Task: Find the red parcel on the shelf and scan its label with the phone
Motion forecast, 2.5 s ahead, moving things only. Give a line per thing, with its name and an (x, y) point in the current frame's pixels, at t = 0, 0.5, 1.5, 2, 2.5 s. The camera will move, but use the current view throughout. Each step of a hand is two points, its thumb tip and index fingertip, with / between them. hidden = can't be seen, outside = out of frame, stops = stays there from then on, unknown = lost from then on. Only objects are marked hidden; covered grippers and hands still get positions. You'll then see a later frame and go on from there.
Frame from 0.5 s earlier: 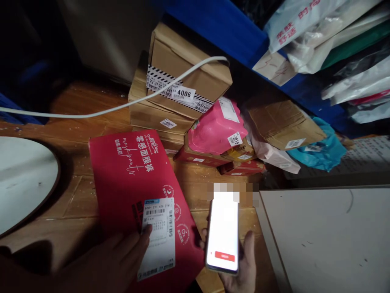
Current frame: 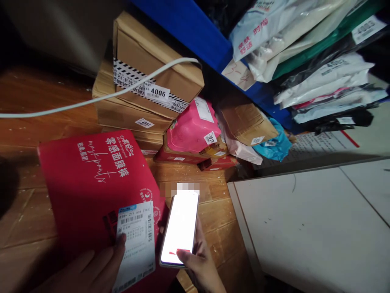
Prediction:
right hand: (180, 253)/(188, 208) (179, 248)/(190, 209) (177, 251)/(187, 209) (177, 252)/(185, 210) (203, 245)/(188, 214)

